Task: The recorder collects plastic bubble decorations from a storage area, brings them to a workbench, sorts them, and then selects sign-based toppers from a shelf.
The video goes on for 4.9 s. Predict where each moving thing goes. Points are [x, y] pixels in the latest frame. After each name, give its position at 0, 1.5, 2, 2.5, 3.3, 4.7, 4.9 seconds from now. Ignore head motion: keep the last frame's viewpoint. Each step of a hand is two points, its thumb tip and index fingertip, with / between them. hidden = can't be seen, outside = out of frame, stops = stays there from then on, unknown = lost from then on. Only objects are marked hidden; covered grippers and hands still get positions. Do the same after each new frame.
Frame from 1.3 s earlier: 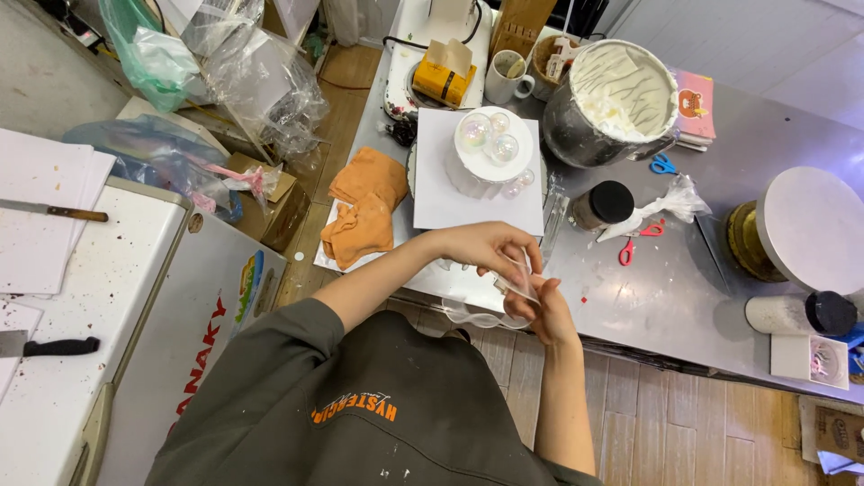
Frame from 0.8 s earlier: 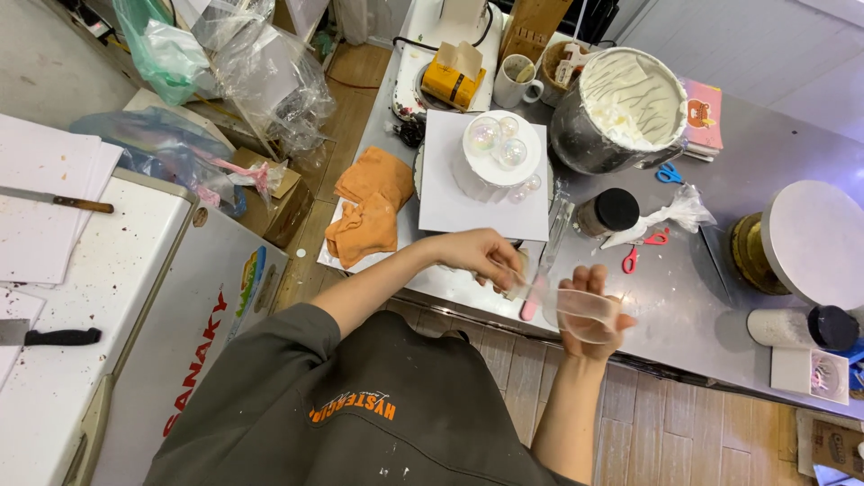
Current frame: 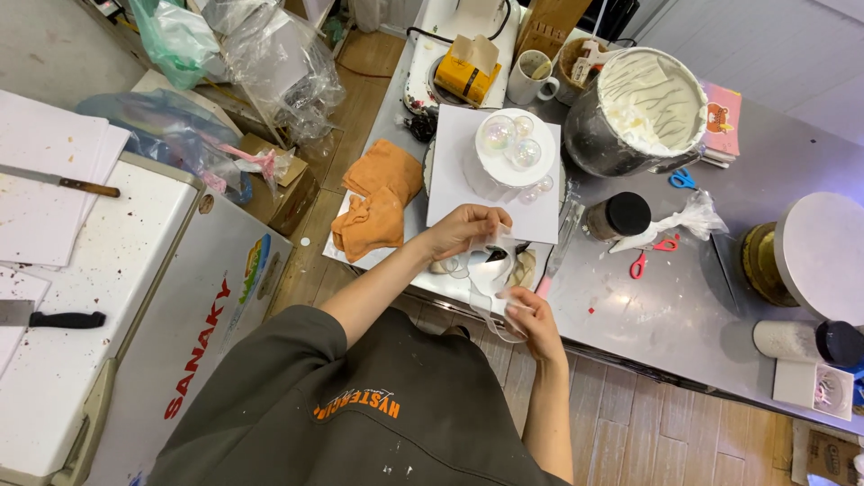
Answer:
sheer white ribbon bow: [494, 281] [533, 262] [532, 259] [526, 269] [507, 267] [516, 283] [498, 296]
left hand: [494, 222]/[499, 232] [515, 250]/[536, 236] [522, 283]/[547, 249] [513, 292]/[542, 261] [519, 240]/[523, 232] [504, 276]/[510, 268] [488, 292]/[501, 288]
right hand: [511, 310]/[506, 301] [556, 266]/[559, 245] [533, 262]/[535, 249] [519, 271]/[521, 259] [518, 277]/[512, 267] [594, 282]/[528, 273] [523, 288]/[502, 291]

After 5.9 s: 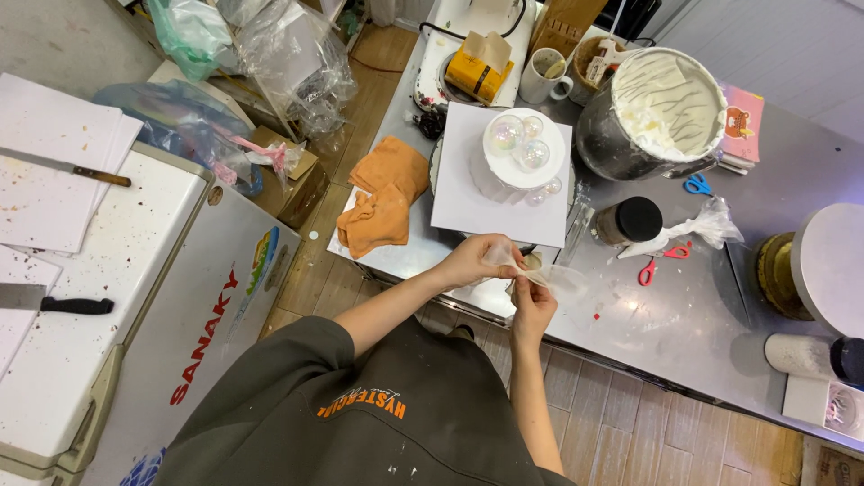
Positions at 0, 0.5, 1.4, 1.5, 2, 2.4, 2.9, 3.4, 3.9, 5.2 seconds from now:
left hand: [516, 275]/[520, 263] [500, 276]/[521, 240] [515, 267]/[522, 246] [513, 270]/[529, 247] [510, 241]/[511, 242] [497, 231]/[492, 236] [496, 242]/[505, 237] [502, 263]/[526, 232] [522, 261]/[516, 224] [518, 261]/[520, 256]
right hand: [521, 278]/[520, 269] [553, 278]/[547, 281] [552, 281]/[563, 268] [559, 276]/[563, 270] [567, 282]/[559, 274] [574, 283]/[558, 296] [559, 278]/[563, 277] [544, 304]/[542, 274] [518, 285]/[517, 276] [542, 276]/[544, 261]

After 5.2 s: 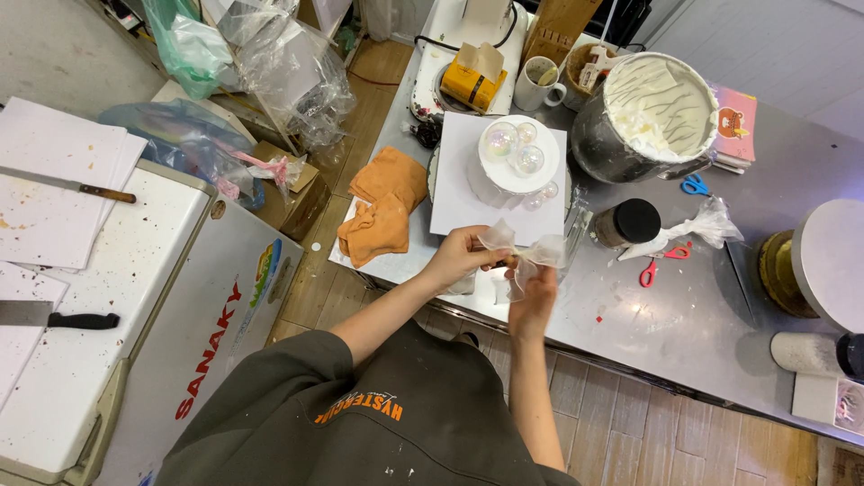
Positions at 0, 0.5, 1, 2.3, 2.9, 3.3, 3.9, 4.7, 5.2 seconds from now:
sheer white ribbon bow: [520, 251] [516, 265] [506, 269] [429, 325] [452, 308] [456, 308] [464, 323] [434, 309] [438, 333]
red-handled scissors: [659, 261] [659, 261] [659, 261] [582, 267] [611, 312] [484, 363] [472, 358] [601, 309] [601, 309]
left hand: [504, 254]/[507, 249] [506, 264]/[508, 269] [488, 295]/[494, 288] [422, 319]/[432, 319] [448, 321]/[454, 290] [455, 330]/[462, 291] [462, 345]/[475, 300] [391, 400]/[414, 319] [364, 380]/[418, 338]
right hand: [531, 266]/[532, 251] [517, 278]/[523, 279] [516, 270]/[520, 264] [569, 280]/[592, 251] [621, 321]/[617, 291] [501, 366]/[477, 339] [487, 355]/[471, 333] [403, 344]/[378, 337] [618, 315]/[630, 289]

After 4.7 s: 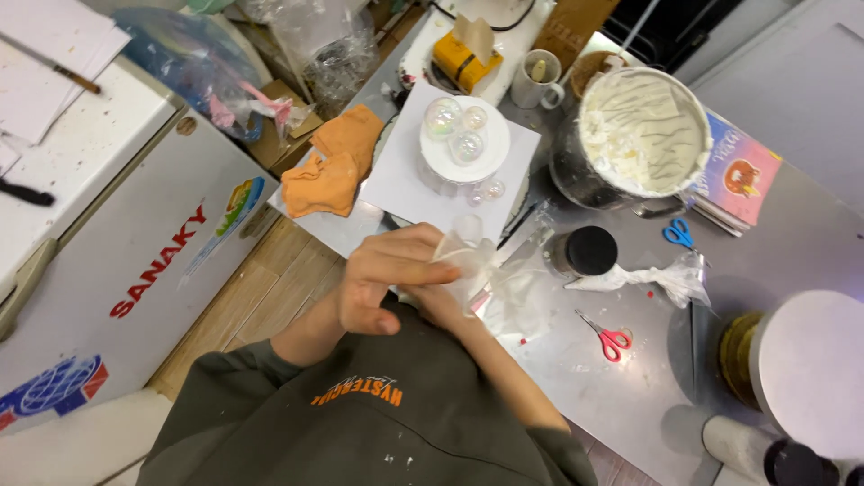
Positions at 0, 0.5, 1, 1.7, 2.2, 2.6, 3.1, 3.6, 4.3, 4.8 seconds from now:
sheer white ribbon bow: [475, 267] [460, 293] [567, 357] [543, 308] [605, 303] [552, 310] [539, 293] [511, 272] [502, 208] [508, 200]
cream ribbon roll: hidden [647, 368] [697, 334] stops
left hand: [392, 329]/[449, 267] [371, 298]/[438, 289] [470, 328]/[505, 344] [548, 323]/[540, 298] [516, 314]/[512, 277] [542, 312]/[569, 257] [502, 244]/[513, 261] [487, 227]/[497, 241] [463, 214]/[475, 211] [487, 208]/[490, 193]
right hand: [413, 289]/[394, 270] [623, 372]/[650, 354] [629, 382]/[606, 318] [520, 346]/[552, 297] [608, 319]/[604, 311] [579, 325]/[596, 291] [589, 303]/[592, 322] [524, 295]/[524, 258] [511, 217]/[515, 209] [512, 208]/[519, 204]

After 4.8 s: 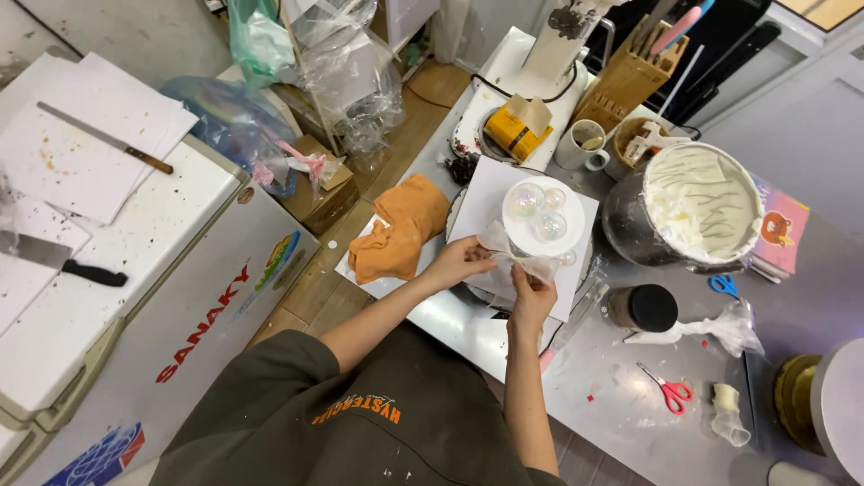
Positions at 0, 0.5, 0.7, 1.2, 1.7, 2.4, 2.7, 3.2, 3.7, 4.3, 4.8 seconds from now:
sheer white ribbon bow: [513, 257] [526, 250] [528, 248] [525, 245] [526, 249] [519, 248] [520, 250] [520, 249] [519, 249] [532, 251] [532, 251]
left hand: [493, 264]/[496, 249] [504, 251]/[498, 251] [516, 254]/[493, 242] [518, 252]/[486, 229] [519, 253]/[486, 233] [491, 230]/[486, 225] [495, 233]/[480, 233] [495, 221]/[481, 227] [492, 232]/[484, 226] [517, 254]/[487, 194] [494, 267]/[493, 243]
right hand: [517, 265]/[524, 261] [527, 258]/[537, 261] [529, 259]/[542, 264] [543, 261]/[555, 265] [555, 280]/[569, 281] [544, 267]/[556, 275] [550, 264]/[556, 281] [554, 262]/[558, 279] [551, 264]/[558, 277] [534, 308]/[557, 303] [516, 292]/[541, 294]

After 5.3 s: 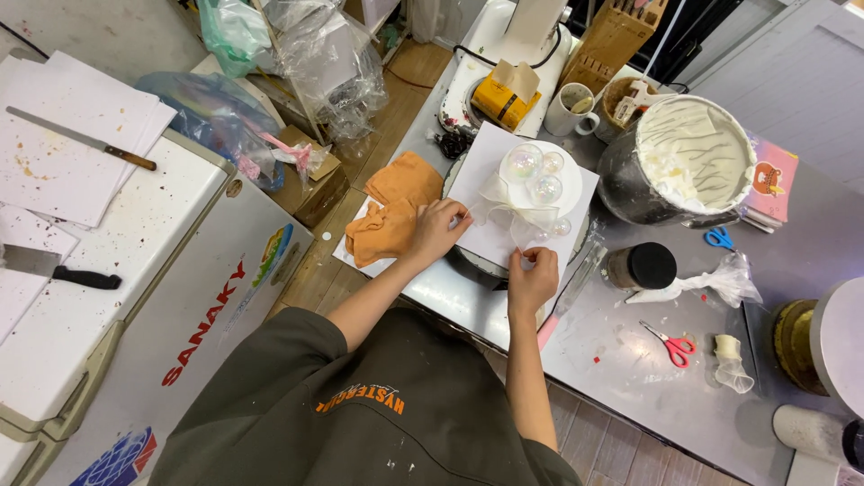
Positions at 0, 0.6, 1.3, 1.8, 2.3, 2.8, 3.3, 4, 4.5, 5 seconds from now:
sheer white ribbon bow: [514, 213] [517, 216] [490, 210] stops
white bubble-topped cake on square board: [533, 189] [533, 189] [541, 198] [495, 196] stops
left hand: [471, 221]/[466, 219] [472, 228]/[469, 217] [472, 222]/[472, 195] [397, 248]/[383, 225] [344, 347]/[327, 334] [329, 366]/[312, 350] [322, 370]/[307, 350] [353, 359]/[348, 336] [486, 297]/[496, 258] [505, 301]/[513, 269]
right hand: [517, 250]/[527, 257] [520, 246]/[535, 251] [516, 275]/[533, 266] [467, 312]/[471, 299] [387, 224]/[372, 225] [420, 183]/[399, 188] [441, 239]/[456, 224] [433, 287]/[439, 259] [543, 344]/[546, 331] [546, 443]/[544, 427]

